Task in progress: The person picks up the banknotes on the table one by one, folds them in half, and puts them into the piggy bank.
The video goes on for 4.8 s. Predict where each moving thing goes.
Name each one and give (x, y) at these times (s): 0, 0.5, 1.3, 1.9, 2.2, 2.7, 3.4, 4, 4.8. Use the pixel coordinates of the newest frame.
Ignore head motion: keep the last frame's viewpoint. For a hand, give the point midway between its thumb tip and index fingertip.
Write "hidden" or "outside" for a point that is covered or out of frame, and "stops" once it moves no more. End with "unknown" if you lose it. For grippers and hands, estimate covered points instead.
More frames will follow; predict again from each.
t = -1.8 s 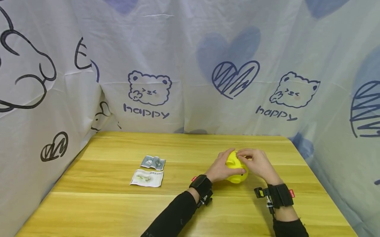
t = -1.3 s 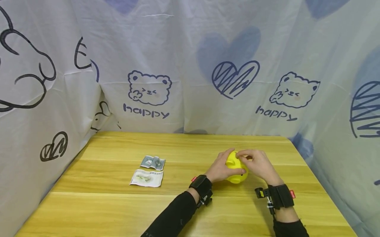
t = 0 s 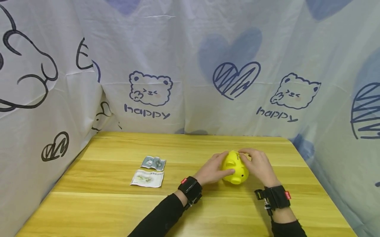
left hand: (228, 158) (219, 162) (200, 166) (186, 163) (180, 163) (173, 164) (156, 167) (151, 175) (154, 172)
right hand: (235, 151) (234, 151) (228, 153) (219, 156) (211, 158) (201, 160) (197, 168) (197, 170) (196, 172)

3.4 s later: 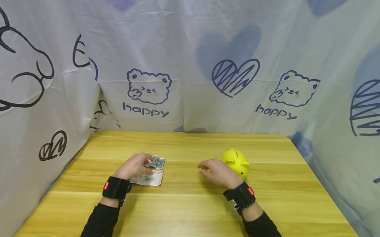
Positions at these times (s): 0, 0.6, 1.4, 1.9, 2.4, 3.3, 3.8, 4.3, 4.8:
pale white-green banknote: (148, 178) (151, 179) (153, 180) (156, 176) (164, 174) (178, 174) (180, 172) (185, 165) (186, 164)
left hand: (155, 165) (150, 174) (153, 171) (157, 166) (163, 163) (179, 163) (182, 162) (178, 161) (177, 161)
right hand: (196, 167) (196, 169) (195, 170) (194, 170) (193, 171) (187, 167) (190, 165) (195, 162) (195, 159)

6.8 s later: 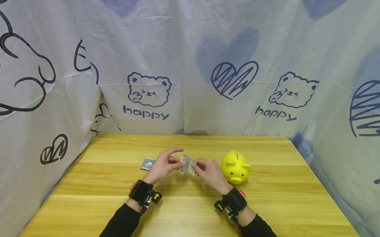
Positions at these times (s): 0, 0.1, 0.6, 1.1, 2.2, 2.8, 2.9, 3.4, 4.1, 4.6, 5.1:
left hand: (183, 155) (183, 155) (184, 159) (184, 158) (186, 160) stops

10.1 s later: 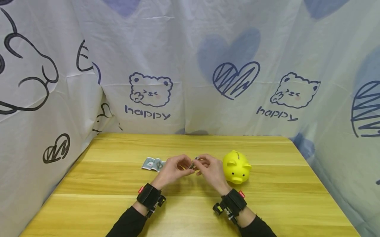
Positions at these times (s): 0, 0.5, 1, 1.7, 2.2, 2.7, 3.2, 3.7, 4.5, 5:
pale white-green banknote: (194, 163) (194, 163) (195, 163) (196, 165) (198, 162) (199, 161) (198, 159) (199, 158) (203, 157) (209, 158)
left hand: (192, 166) (192, 166) (192, 165) (193, 163) (192, 164) (193, 166) (193, 163) (195, 162) (200, 162) (204, 161)
right hand: (192, 159) (193, 159) (193, 158) (193, 159) (194, 159) (195, 158) (193, 157) (194, 157) (198, 158) (203, 160)

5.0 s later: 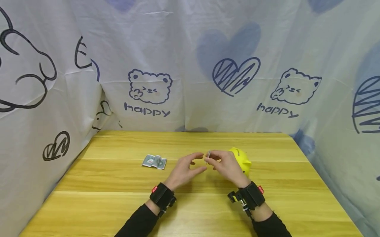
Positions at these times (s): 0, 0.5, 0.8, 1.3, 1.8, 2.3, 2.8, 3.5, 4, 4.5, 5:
pale white-green banknote: (208, 155) (216, 152) (222, 150) (231, 149) (239, 150) (243, 150) (244, 149) (242, 148) stops
left hand: (203, 158) (210, 157) (212, 155) (218, 154) (224, 155) (229, 155) (232, 154) (236, 156) stops
right hand: (203, 157) (211, 154) (216, 152) (224, 151) (233, 152) (236, 152) (237, 149) (236, 148) stops

